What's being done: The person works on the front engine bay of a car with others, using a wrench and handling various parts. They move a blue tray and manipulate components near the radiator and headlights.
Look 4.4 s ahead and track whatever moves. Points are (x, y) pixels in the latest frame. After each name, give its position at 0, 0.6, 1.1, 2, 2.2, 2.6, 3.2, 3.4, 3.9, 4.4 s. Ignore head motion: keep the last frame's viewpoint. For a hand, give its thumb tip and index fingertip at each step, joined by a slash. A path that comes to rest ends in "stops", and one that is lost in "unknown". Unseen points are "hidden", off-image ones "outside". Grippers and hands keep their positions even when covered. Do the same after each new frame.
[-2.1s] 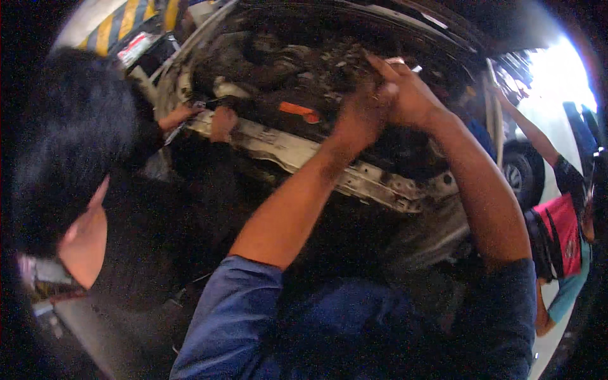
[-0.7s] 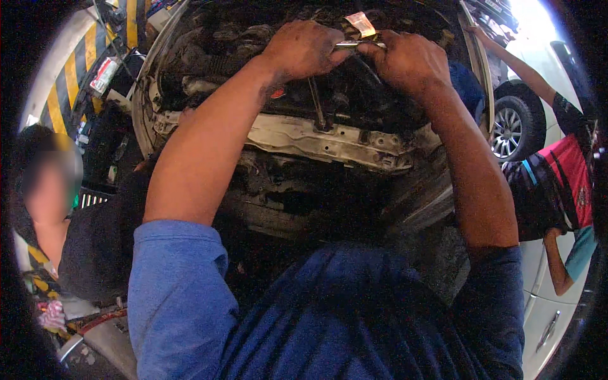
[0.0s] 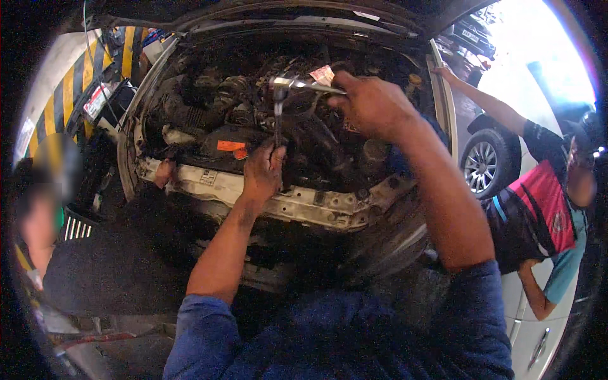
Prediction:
chrome ratchet wrench: (313, 87) (416, 185) (427, 131) (415, 132) (412, 132) (403, 147) (372, 220) (379, 215) (368, 224) (368, 224)
left hand: (283, 149)/(279, 147) (380, 228)/(373, 219) (404, 175)/(401, 159) (413, 170)/(407, 166) (411, 167)/(409, 159) (371, 186)/(372, 165) (379, 227)/(373, 224) (377, 237)/(377, 222) (322, 248)/(306, 237) (340, 257)/(325, 243)
right hand: (336, 102)/(347, 89) (437, 209)/(433, 189) (446, 139)/(440, 123) (412, 140)/(404, 139) (418, 135)/(408, 133) (431, 118)/(420, 111) (395, 213)/(383, 204) (403, 207)/(390, 199) (404, 202)/(392, 191) (396, 202)/(391, 189)

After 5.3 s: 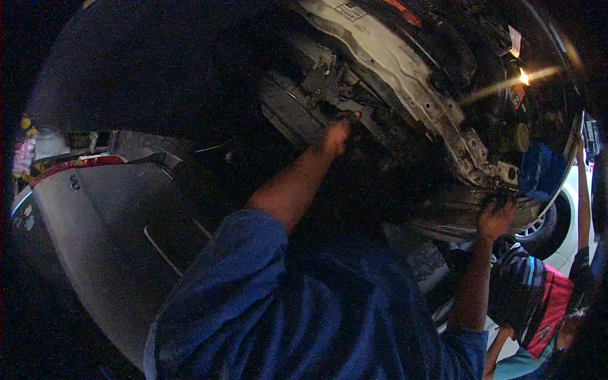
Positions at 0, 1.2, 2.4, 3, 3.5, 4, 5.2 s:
black bracket with spring hood latch: (366, 123) (338, 88) (326, 94) (339, 94) (341, 92) (340, 87) (339, 84)
left hand: (357, 128)/(351, 119) (313, 85)/(323, 72) (292, 89)/(297, 78) (301, 78)/(301, 67) (303, 69)/(300, 58) (304, 60)/(299, 48) (306, 53)/(303, 40)
right hand: (497, 196)/(510, 192) (434, 187)/(448, 180) (373, 149)/(394, 148) (386, 168)/(388, 159) (380, 162)/(382, 158) (391, 146)/(383, 145) (381, 151)/(388, 151)

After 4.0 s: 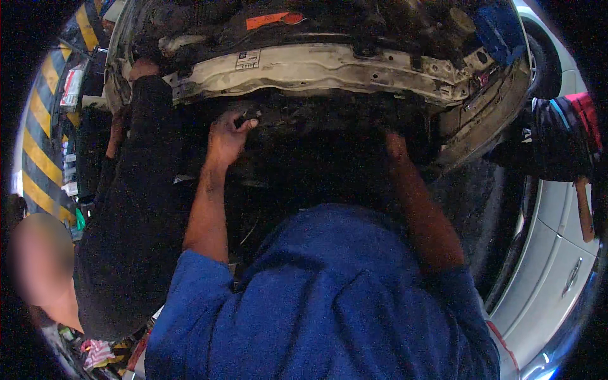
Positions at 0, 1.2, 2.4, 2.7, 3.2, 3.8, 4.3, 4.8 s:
left hand: (259, 122)/(246, 115) (255, 117)/(242, 107) (264, 133)/(266, 121) (261, 136)/(264, 123) (264, 133)/(262, 120) (263, 134)/(259, 122) (266, 131)/(261, 122) (267, 132)/(265, 122)
right hand: (384, 124)/(377, 127) (380, 132)/(384, 126) (397, 127)/(408, 126) (377, 103)/(391, 101) (373, 109)/(383, 99) (383, 121)/(390, 120) (398, 127)/(405, 132) (407, 127)/(418, 128)

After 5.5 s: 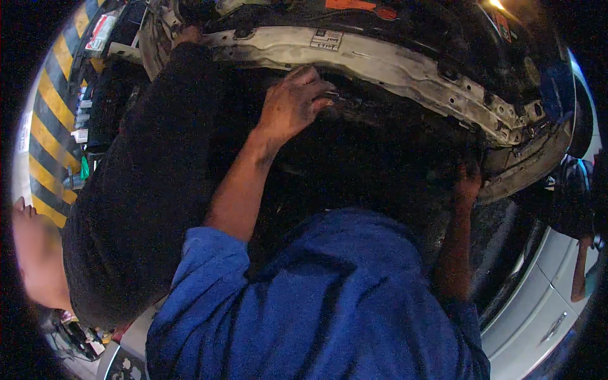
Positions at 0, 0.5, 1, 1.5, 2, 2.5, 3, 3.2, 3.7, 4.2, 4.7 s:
black bracket with spring hood latch: (366, 103) (361, 122) (356, 122) (360, 121) (357, 123) (356, 130) (375, 123) (380, 119) (380, 78) (363, 43) (353, 88)
left hand: (331, 104)/(329, 87) (322, 125)/(324, 114) (316, 129)/(320, 117) (318, 125)/(321, 113) (322, 126)/(321, 113) (316, 141)/(324, 129) (333, 119)/(342, 105) (347, 99)/(353, 82) (349, 72)/(352, 53) (295, 90)/(290, 80) (344, 117)/(338, 105)
right hand: (464, 161)/(469, 158) (445, 165)/(454, 167) (449, 166)/(458, 155) (461, 157)/(466, 141) (499, 124)/(495, 105) (486, 153)/(500, 134) (401, 147)/(399, 149) (399, 137)/(399, 142) (364, 98)/(374, 73) (378, 74)/(384, 57) (372, 106)/(369, 91)

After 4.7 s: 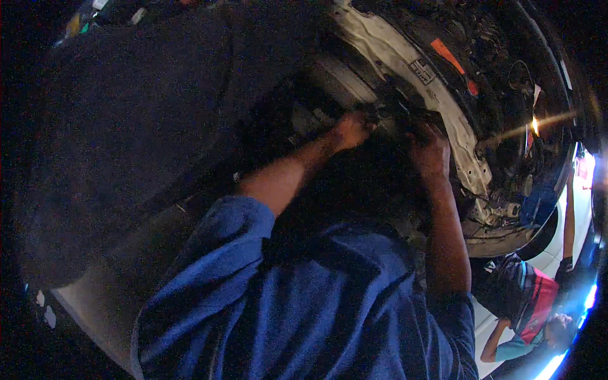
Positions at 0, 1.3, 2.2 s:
black bracket with spring hood latch: (404, 112) (359, 124) (371, 144)
left hand: (375, 127)/(374, 115) (357, 120)/(353, 111) (337, 118)/(337, 116)
right hand: (416, 138)/(419, 125) (371, 171)/(376, 166) (404, 195)/(405, 190)

